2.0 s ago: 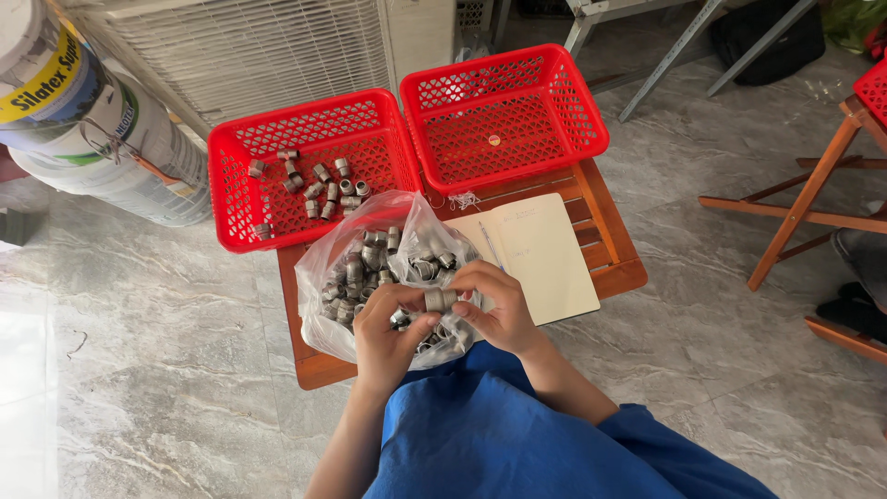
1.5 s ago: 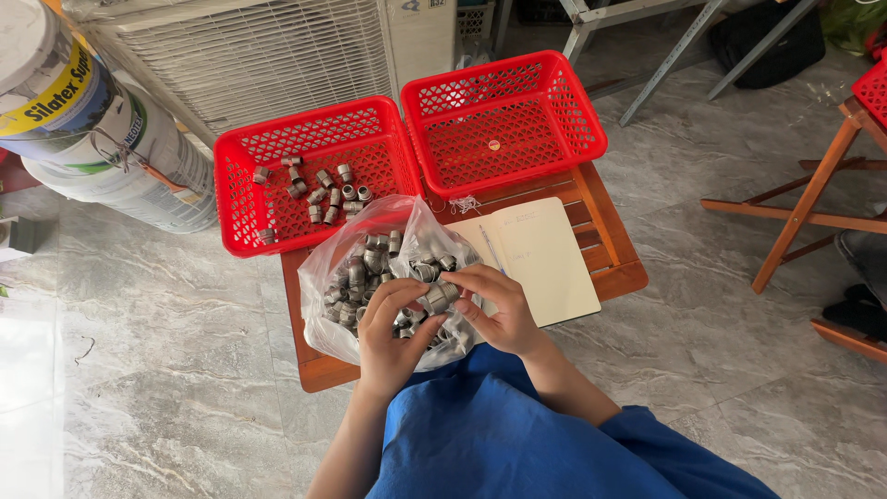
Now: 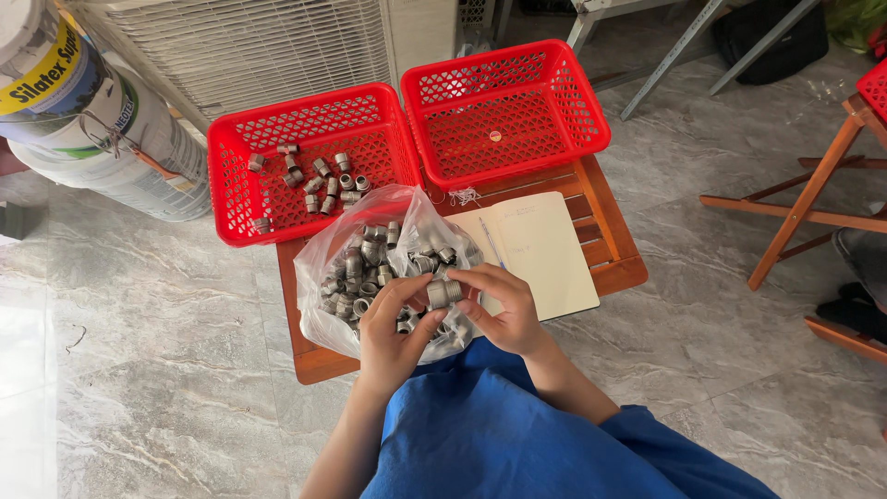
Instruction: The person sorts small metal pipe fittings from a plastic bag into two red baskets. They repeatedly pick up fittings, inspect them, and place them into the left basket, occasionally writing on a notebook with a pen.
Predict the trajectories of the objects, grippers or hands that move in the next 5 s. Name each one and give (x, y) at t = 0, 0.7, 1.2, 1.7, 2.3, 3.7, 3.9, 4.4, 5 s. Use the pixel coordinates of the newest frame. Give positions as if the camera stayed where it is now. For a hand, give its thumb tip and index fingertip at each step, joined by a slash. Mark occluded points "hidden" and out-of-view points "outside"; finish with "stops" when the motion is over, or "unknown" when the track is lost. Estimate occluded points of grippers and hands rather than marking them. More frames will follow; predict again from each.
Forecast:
short wide metal pipe fitting: (443, 292) (265, 180) (277, 182) stops
clear pen with blue cap: (492, 243) (492, 243) (492, 243) (504, 257) (602, 203) (566, 218) (570, 217) (542, 233) (500, 239)
left hand: (445, 306)/(428, 276) (275, 180)/(253, 172) (356, 237)/(342, 215) (458, 298)/(456, 283) stops
right hand: (457, 299)/(450, 272) (501, 287)/(494, 270) (493, 249)/(497, 238) (496, 235)/(499, 232) (596, 191)/(590, 188) (547, 211)/(545, 215) (549, 212)/(548, 218) (530, 219)/(527, 202) (496, 240)/(494, 216)

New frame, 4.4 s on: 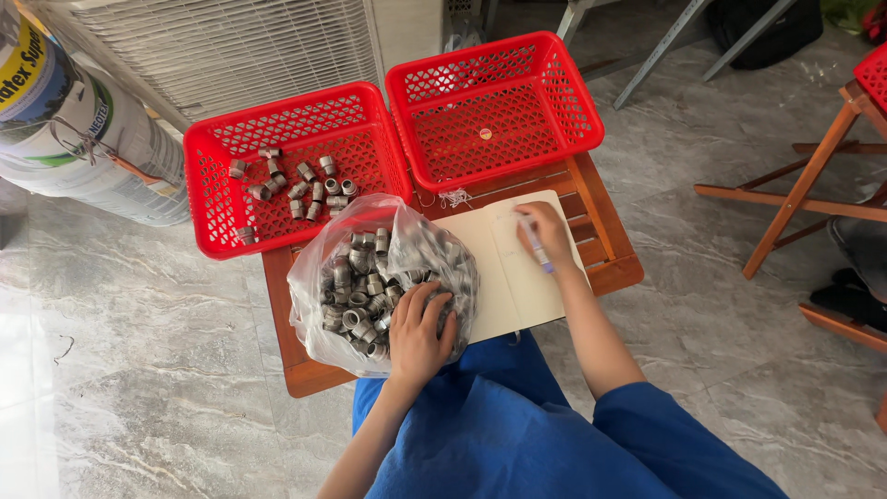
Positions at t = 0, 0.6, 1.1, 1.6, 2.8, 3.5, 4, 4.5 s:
slim threaded metal pipe nipple: hidden hidden hidden hidden (448, 312) (450, 321) (443, 311) (440, 334)
clear pen with blue cap: (535, 244) (492, 250) stops
left hand: (452, 310)/(448, 297) (450, 312)/(445, 295) (372, 283)/(370, 270) (385, 283)/(373, 272) (436, 327)/(434, 301) (435, 334)/(429, 315) (433, 326)/(424, 312) (448, 341)/(439, 316)
right hand: (523, 222)/(520, 206) (489, 245)/(486, 219) (492, 257)/(487, 234) (487, 268)/(479, 254) (450, 323)/(449, 290) (459, 346)/(454, 309) (454, 321)/(453, 296) (445, 329)/(439, 301)

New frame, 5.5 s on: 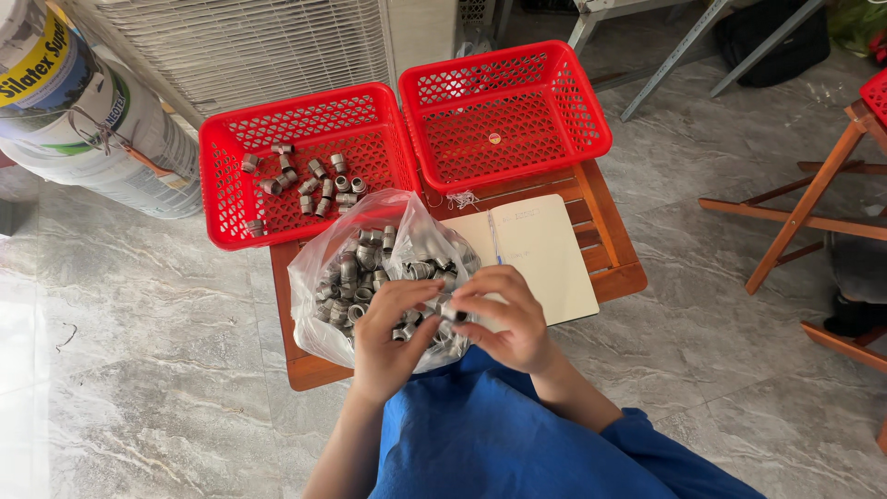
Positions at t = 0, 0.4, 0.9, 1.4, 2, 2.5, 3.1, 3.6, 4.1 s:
slim threaded metal pipe nipple: (449, 308) (452, 304) (452, 309) (451, 306) (268, 182) (279, 188) (292, 195) stops
clear pen with blue cap: (495, 241) (495, 241) (495, 241) (495, 241) (495, 241) (495, 241) (537, 234) (587, 207) (570, 226)
left hand: (442, 313)/(441, 292) (439, 316)/(431, 292) (446, 321)/(431, 314) (447, 327)/(434, 298) (277, 184)/(256, 177) (322, 213)/(317, 195) (451, 301)/(456, 294) stops
right hand: (450, 327)/(447, 306) (459, 314)/(458, 284) (469, 304)/(459, 301) (461, 315)/(455, 287) (510, 273)/(513, 248) (492, 252)/(501, 243) (529, 238)/(543, 216) (586, 186)/(573, 189) (547, 215)/(546, 218)

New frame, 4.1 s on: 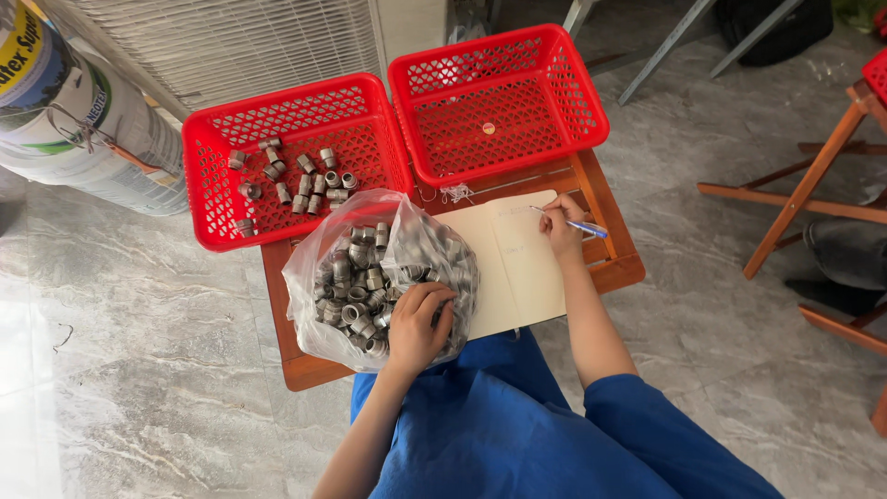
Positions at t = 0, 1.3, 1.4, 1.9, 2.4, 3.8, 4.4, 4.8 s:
metal elbow pipe fitting: hidden hidden hidden hidden hidden (384, 302) (432, 329) (447, 327)
clear pen with blue cap: (570, 222) (581, 217) (556, 232) (493, 254) (476, 252) stops
left hand: (448, 301)/(454, 298) (447, 300)/(453, 298) (447, 301)/(452, 298) (370, 288)/(371, 281) (368, 302)/(369, 290) (386, 316)/(387, 307) (431, 347)/(435, 337) (426, 341)/(426, 319)
right hand: (545, 207)/(545, 210) (560, 202)/(558, 203) (540, 212)/(541, 198) (499, 233)/(482, 227) (504, 244)/(485, 220) (422, 317)/(418, 263) (439, 334)/(436, 293) (447, 346)/(449, 302)

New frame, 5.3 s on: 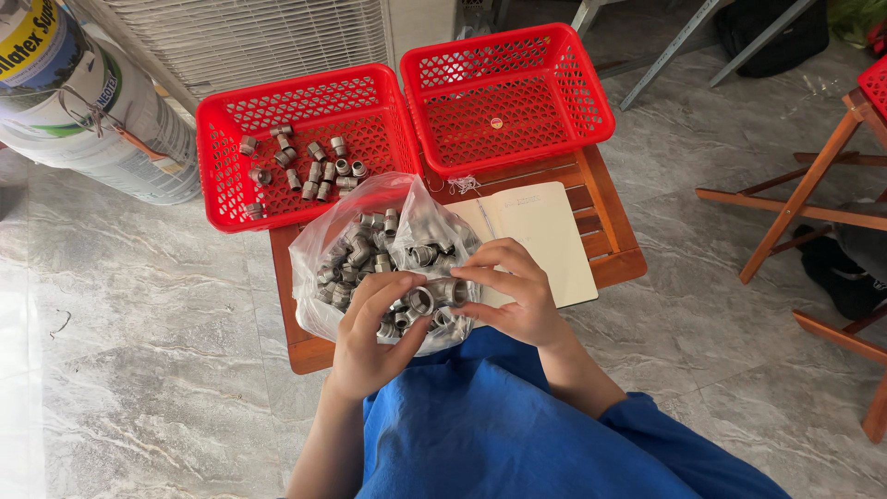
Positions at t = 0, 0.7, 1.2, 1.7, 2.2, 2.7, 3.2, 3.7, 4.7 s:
metal elbow pipe fitting: (435, 295) (436, 293) (438, 303) (442, 291) (443, 294) (443, 312) (455, 299) (456, 302) (466, 232)
left hand: (428, 311)/(414, 276) (429, 312)/(414, 273) (430, 303)/(408, 262) (432, 307)/(412, 261) (425, 305)/(427, 292) (446, 323)/(438, 296) (438, 305)/(435, 279) (447, 320)/(434, 287) (433, 296)/(426, 266)
right hand: (451, 305)/(453, 272) (449, 309)/(453, 271) (453, 325)/(456, 300) (457, 309)/(460, 269) (458, 307)/(456, 292) (455, 311)/(447, 277) (459, 318)/(462, 284) (468, 316)/(471, 283) (470, 237)/(467, 210)

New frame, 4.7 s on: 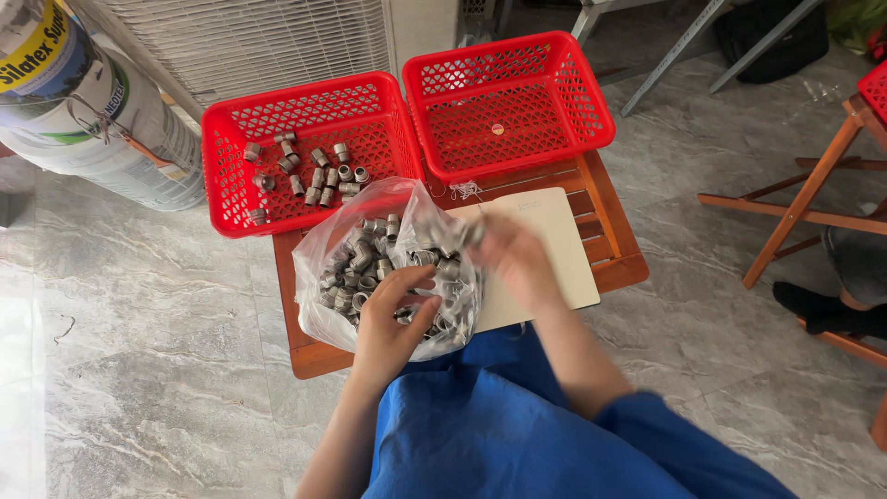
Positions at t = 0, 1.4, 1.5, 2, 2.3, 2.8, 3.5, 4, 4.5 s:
metal elbow pipe fitting: (468, 233) (458, 97) stops
clear pen with blue cap: (493, 230) (493, 230) (499, 231) (618, 205) (592, 209) (574, 214) (571, 244) (575, 256) (573, 261)
left hand: (436, 297)/(429, 267) (424, 290)/(427, 285) stops
right hand: (472, 238)/(470, 212) (495, 242)/(489, 221) (498, 242)/(488, 235) (637, 205)/(624, 209) (587, 206)/(580, 196) (555, 207)/(555, 207) (552, 239)/(550, 240) (555, 249)/(552, 249) (555, 249)/(553, 251)

